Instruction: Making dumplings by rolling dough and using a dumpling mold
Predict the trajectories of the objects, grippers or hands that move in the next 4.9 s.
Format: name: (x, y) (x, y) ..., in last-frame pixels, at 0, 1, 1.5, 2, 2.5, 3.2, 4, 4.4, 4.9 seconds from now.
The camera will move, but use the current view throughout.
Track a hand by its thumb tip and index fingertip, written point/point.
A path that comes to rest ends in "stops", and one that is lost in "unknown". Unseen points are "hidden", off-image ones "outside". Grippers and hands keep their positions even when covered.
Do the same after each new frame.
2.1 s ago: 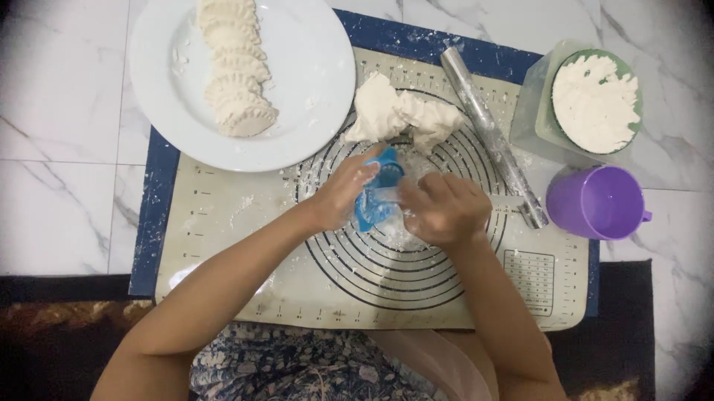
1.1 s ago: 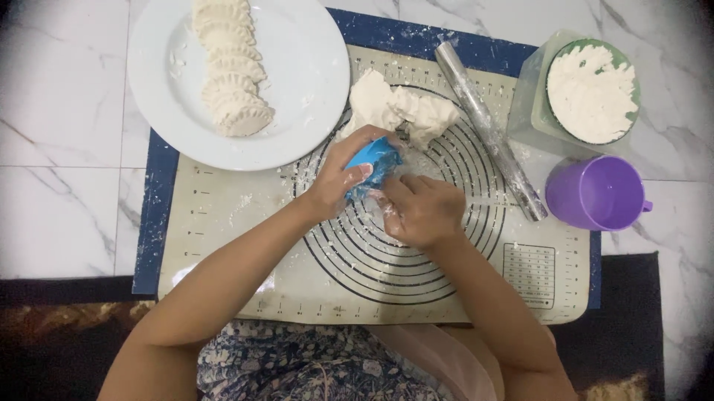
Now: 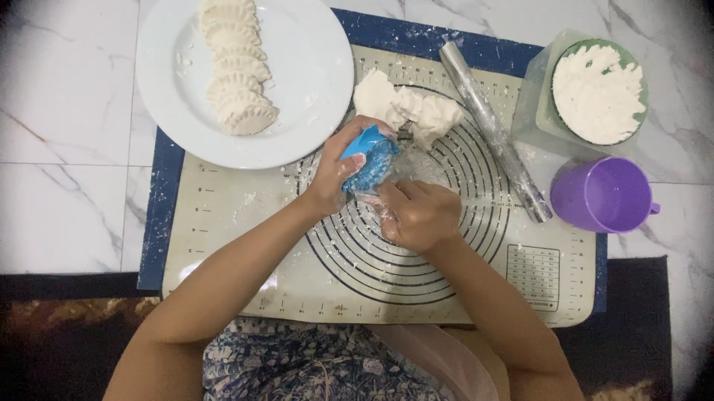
clear plastic knife: (370, 197) (370, 191) (372, 196) (372, 203) (399, 161) (392, 156) (391, 158) (388, 164) (391, 157)
left hand: (358, 151)/(389, 132) (362, 151)/(389, 130) (372, 166)/(399, 146) (375, 173)/(399, 154) (362, 152)/(390, 135) (362, 165)/(380, 131) (356, 167)/(375, 135) (363, 181)/(376, 142) (353, 171)/(371, 135)
right hand: (382, 211)/(385, 195) (387, 200)/(391, 195) (376, 198)/(382, 198) (372, 203)/(380, 202) (404, 164)/(408, 164) (403, 176)/(402, 172) (401, 171)/(403, 177) (392, 173)/(397, 183) (402, 168)/(402, 174)

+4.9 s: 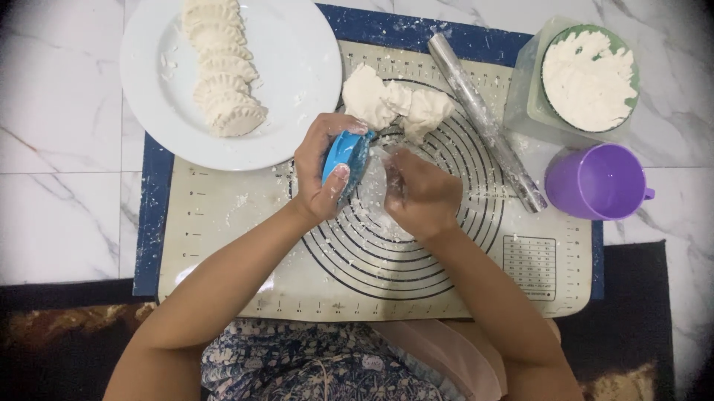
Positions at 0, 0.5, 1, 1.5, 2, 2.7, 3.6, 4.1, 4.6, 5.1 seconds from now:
blue dumpling mold: (348, 160) (351, 169) (343, 163) (350, 161) (349, 161) (341, 123) (333, 125) stops
metal rolling pin: (488, 123) (488, 123) (488, 123) (488, 123) (488, 123) (484, 123) (482, 99) (450, 91) (454, 97) (450, 97)
clear plastic knife: (382, 154) (384, 152) (377, 157) (381, 151) (378, 159) (542, 205) hidden hidden (377, 166) (380, 172)
left hand: (341, 169)/(358, 132) (353, 186)/(368, 143) (341, 176)/(358, 135) (345, 168)/(364, 132) (346, 166)/(362, 130) (319, 103)/(303, 74) (391, 179)/(384, 145) (388, 178)/(388, 164) (388, 186)/(390, 165) (385, 180)/(382, 162)
right hand: (393, 164)/(394, 170) (391, 161)/(395, 169) (390, 172)/(388, 175) (390, 160)/(393, 167) (385, 166)/(392, 173) (488, 143)/(499, 118) (448, 124)/(433, 129) (499, 62)/(491, 84) (394, 174)/(386, 173) (405, 180)/(403, 188)

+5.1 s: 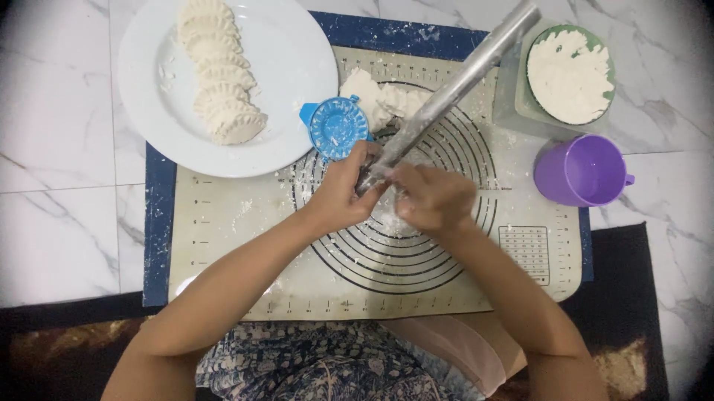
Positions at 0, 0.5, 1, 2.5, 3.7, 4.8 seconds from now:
metal rolling pin: (447, 96) (447, 103) (457, 107) (466, 104) (459, 109) (446, 111)
clear plastic knife: (382, 170) (398, 155) (377, 177) (463, 121) hidden (393, 139)
left hand: (388, 177)/(384, 161) (385, 178)/(384, 160) (383, 175)/(384, 161) (383, 172)/(384, 161) (371, 168)/(374, 146) (370, 150)/(367, 155)
right hand: (406, 177)/(404, 184) (421, 166)/(414, 170) (408, 183)/(398, 182) (466, 146)/(462, 149) (438, 146)/(437, 154) (404, 147)/(403, 160)

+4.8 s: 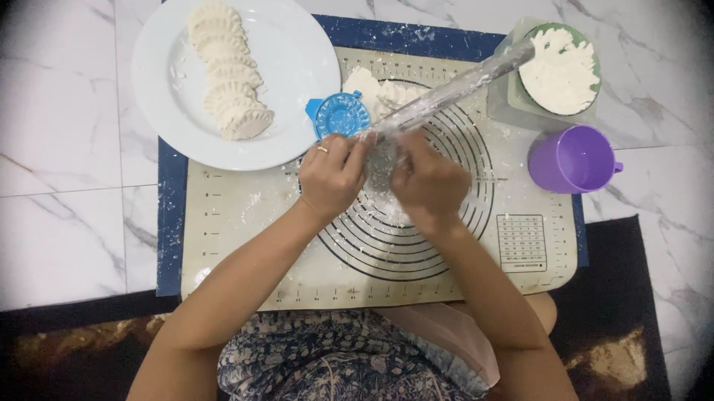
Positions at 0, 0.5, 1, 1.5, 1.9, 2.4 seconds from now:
clear plastic knife: (389, 130) (425, 111) (465, 89) hidden hidden hidden
right hand: (399, 138)/(399, 150) (434, 133)/(434, 149) (469, 98)/(470, 116) (422, 132)/(416, 147) (418, 142)/(416, 150) (407, 145)/(401, 147)

